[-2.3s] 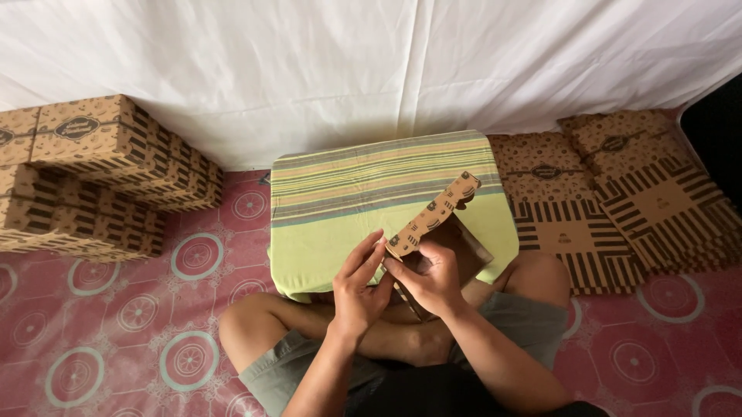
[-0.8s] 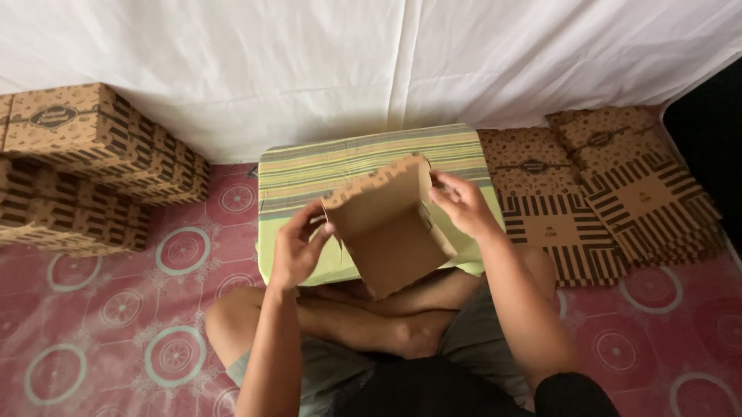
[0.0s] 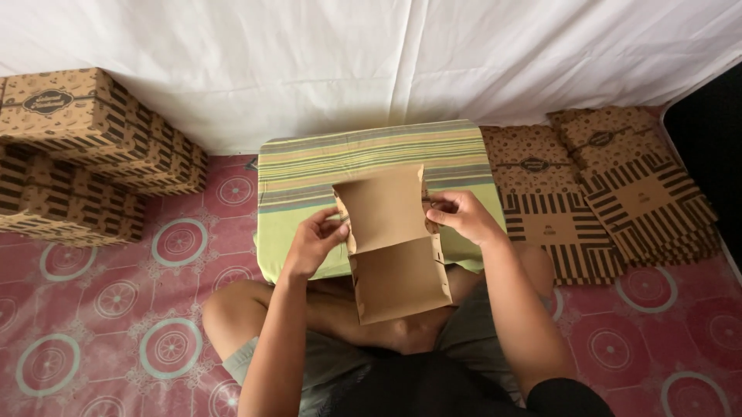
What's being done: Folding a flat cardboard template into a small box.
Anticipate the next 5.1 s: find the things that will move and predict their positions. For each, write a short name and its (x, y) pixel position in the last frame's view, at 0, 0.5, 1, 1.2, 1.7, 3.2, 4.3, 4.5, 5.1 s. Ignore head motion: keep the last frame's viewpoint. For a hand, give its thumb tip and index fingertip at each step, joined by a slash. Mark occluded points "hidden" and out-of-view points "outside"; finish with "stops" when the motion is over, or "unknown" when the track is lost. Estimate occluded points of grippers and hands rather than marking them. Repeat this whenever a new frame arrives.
small patterned cardboard box: (391, 243) (379, 227) (379, 217) (381, 220) (383, 225) (386, 222) (388, 226) stops
left hand: (348, 230)/(342, 207) (338, 220)/(330, 197) (341, 219)/(334, 202) (337, 212)/(336, 211) (348, 213)/(327, 189) (331, 192)/(321, 175) (344, 213)/(347, 208) (344, 216)/(336, 191) (345, 229)/(334, 199)
right hand: (423, 215)/(423, 203) (417, 219)/(416, 201) (416, 211)/(417, 197) (419, 202)/(419, 198) (421, 192)/(429, 169) (424, 187)/(428, 185) (426, 201)/(424, 187) (430, 203)/(433, 173) (432, 203)/(436, 180)

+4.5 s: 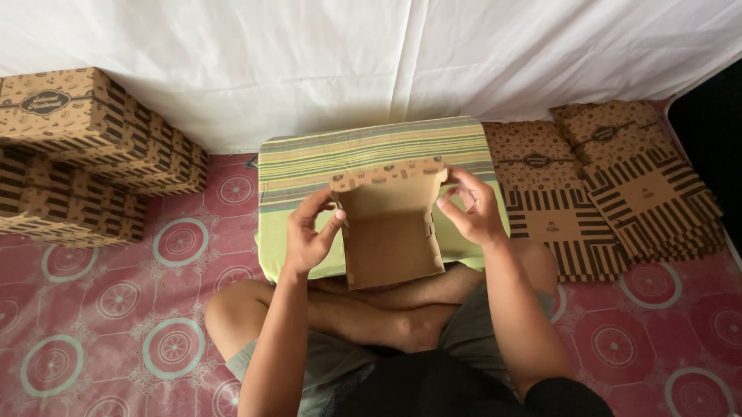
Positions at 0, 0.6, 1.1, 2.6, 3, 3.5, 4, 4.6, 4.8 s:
small patterned cardboard box: (390, 222) (389, 228) (396, 232) (390, 202) (388, 216) (390, 225) stops
left hand: (347, 213)/(338, 189) (347, 226)/(336, 196) (350, 231)/(328, 201) (347, 204)/(336, 186) (331, 210)/(340, 194) (336, 214)/(340, 192) (356, 272)/(343, 218) (372, 262)/(359, 228) (368, 259)/(353, 234)
right hand: (432, 200)/(435, 170) (434, 200)/(438, 177) (421, 216)/(437, 204) (430, 192)/(427, 176) (435, 197)/(435, 190) (433, 203)/(430, 184) (433, 263)/(436, 209) (419, 259)/(423, 222) (424, 257)/(438, 219)

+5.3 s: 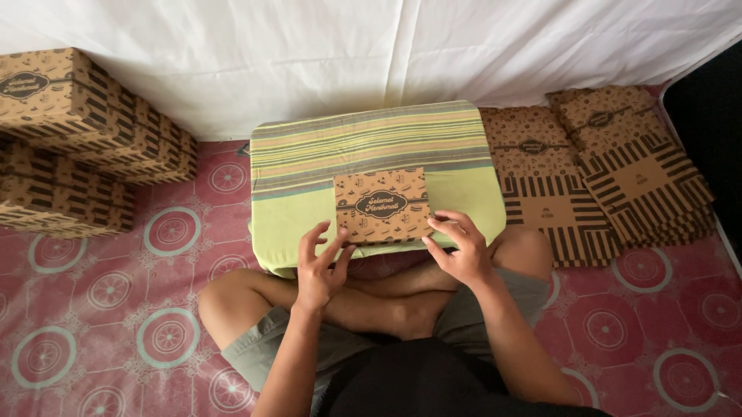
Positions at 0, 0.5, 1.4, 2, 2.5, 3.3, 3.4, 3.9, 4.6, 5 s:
left hand: (354, 243)/(347, 230) (328, 177)/(302, 147) (330, 179)/(310, 149) (337, 179)/(325, 155) (343, 177)/(324, 149) (356, 179)/(343, 152) (357, 178)/(343, 148) (353, 177)/(337, 151) (334, 188)/(302, 177) (331, 195)/(312, 187)
right hand: (425, 238)/(427, 222) (395, 175)/(390, 169) (340, 176)/(353, 179) (346, 174)/(356, 176) (360, 174)/(367, 175) (379, 172)/(381, 174) (380, 172)/(383, 174) (395, 170)/(398, 172) (416, 180)/(420, 175) (414, 185)/(417, 177)

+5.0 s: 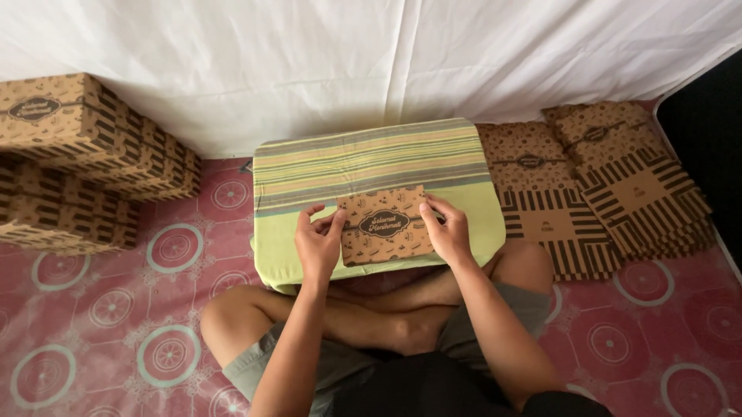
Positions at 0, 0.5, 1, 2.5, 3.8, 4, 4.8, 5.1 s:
left hand: (341, 215)/(322, 207) (351, 260)/(349, 255) (355, 254)/(355, 255) (377, 250)/(376, 251) (395, 242)/(395, 244) (394, 244)/(396, 245) (346, 248)/(316, 236) (354, 250)/(336, 237)
right hand: (421, 206)/(423, 198) (391, 257)/(386, 255) (367, 251)/(366, 255) (392, 247)/(390, 247) (411, 241)/(411, 241) (418, 243)/(418, 240) (433, 244)/(444, 225) (433, 242)/(436, 232)

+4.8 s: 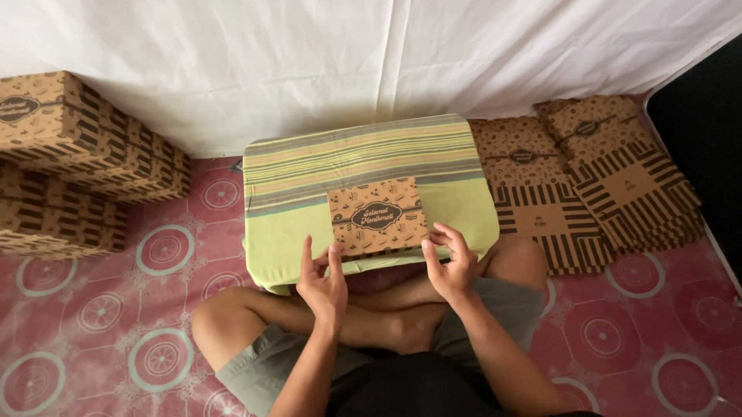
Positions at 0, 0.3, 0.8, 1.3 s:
left hand: (336, 247)/(306, 236) (345, 249)/(326, 236) (334, 204)/(303, 189) (334, 200)/(306, 184)
right hand: (424, 241)/(435, 222) (425, 239)/(428, 230) (415, 202)/(416, 184) (406, 202)/(413, 174)

